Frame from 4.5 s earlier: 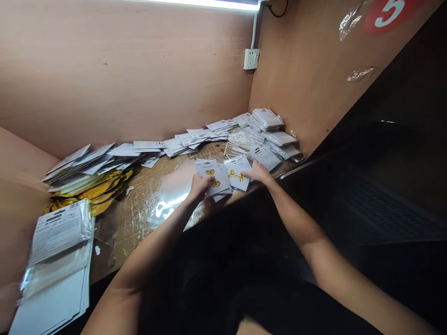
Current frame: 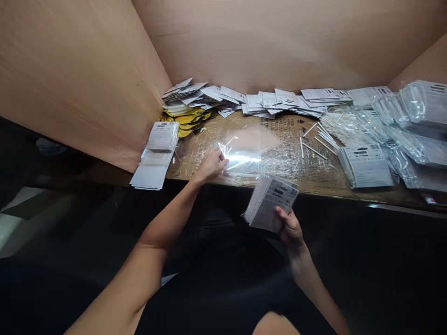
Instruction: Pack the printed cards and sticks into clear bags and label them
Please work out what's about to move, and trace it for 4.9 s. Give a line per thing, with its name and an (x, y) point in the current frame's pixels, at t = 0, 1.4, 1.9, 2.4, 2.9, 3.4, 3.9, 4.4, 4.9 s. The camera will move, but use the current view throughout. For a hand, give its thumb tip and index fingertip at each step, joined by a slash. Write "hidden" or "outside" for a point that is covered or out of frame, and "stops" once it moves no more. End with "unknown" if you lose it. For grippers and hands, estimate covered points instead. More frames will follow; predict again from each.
stack of white printed cards: (270, 203) (274, 233) (283, 223) (282, 204) (293, 170) (293, 160) (295, 152) (292, 155) (299, 155)
clear plastic bag: (242, 156) (276, 186) (278, 184) (283, 160) (295, 145) (294, 158) (295, 152) (292, 155) (299, 155)
left hand: (227, 162)/(224, 164) (273, 192)/(262, 196) (269, 193)/(265, 198) (267, 178)/(270, 186) (271, 157)/(271, 166) (282, 162)/(283, 149) unknown
right hand: (275, 206)/(273, 201) (285, 234)/(270, 225) (287, 223)/(280, 214) (286, 203)/(291, 195) (294, 174)/(307, 167) (300, 167)/(305, 155) (308, 165)/(303, 159) (309, 156)/(299, 149) (321, 142)/(318, 134)

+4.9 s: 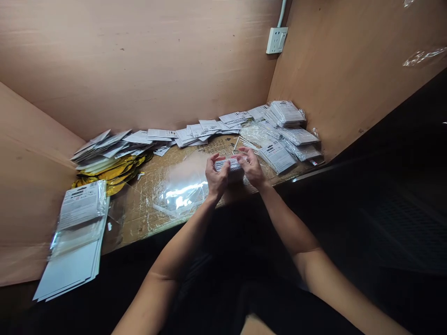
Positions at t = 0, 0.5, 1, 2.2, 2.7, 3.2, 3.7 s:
stack of white printed cards: (231, 168) (231, 166) (232, 159) (233, 169) (230, 160) (229, 161) (236, 178)
clear plastic bag: (231, 168) (231, 166) (232, 163) (235, 174) (231, 167) (230, 165) (237, 183)
left hand: (228, 159)/(219, 153) (226, 174)/(220, 163) (226, 161)/(221, 159) (246, 184)/(245, 166) (241, 174)/(242, 160) (240, 173)/(241, 160) (245, 192)/(250, 176)
right hand: (238, 155)/(237, 147) (240, 173)/(238, 171) (243, 172)/(243, 158) (255, 200)/(252, 209) (233, 195)/(228, 199) (230, 192)/(230, 195) (299, 210)/(299, 204)

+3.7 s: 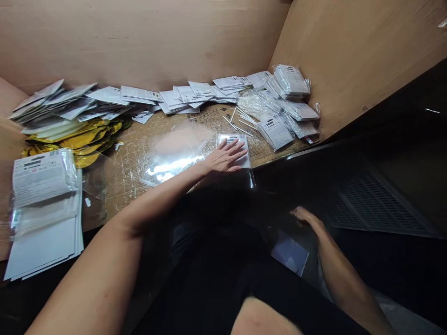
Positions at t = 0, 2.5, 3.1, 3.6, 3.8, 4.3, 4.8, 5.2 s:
stack of white printed cards: (233, 152) hidden (294, 67) stops
clear plastic bag: (234, 157) hidden (294, 67) stops
stack of white printed cards: (230, 84) (230, 84) (230, 84) (208, 77) (208, 62) (145, 107) (150, 112) (163, 115)
left hand: (242, 167)/(248, 150) (163, 119)/(164, 118) (140, 112)/(147, 113) (152, 119)/(164, 122) (148, 115)/(171, 127) (149, 117)/(150, 116) (149, 119)/(149, 115) (157, 116)/(168, 116)

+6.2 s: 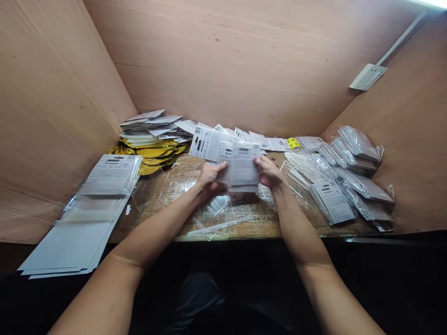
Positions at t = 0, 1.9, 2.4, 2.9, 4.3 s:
stack of white printed cards: (236, 163) (221, 155) (229, 156) (224, 160) (232, 168)
right hand: (254, 157)/(250, 155) (232, 148)/(229, 145) (234, 164)/(241, 146) (233, 171)/(232, 156) (238, 149)/(247, 147)

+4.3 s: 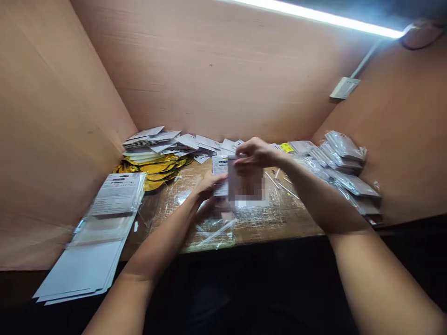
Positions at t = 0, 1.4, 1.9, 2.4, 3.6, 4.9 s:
stack of white printed cards: (234, 177) (297, 241) (298, 222) (298, 265) (267, 261) (279, 292)
clear plastic bag: hidden hidden (235, 231) (235, 231) (237, 256) (281, 272)
left hand: (230, 172)/(228, 168) (297, 273)/(281, 229) (295, 238)/(283, 213) (226, 260)/(221, 227) (237, 276)/(232, 260) (253, 266)/(256, 271)
right hand: (239, 161)/(246, 158) (303, 260)/(292, 246) unknown

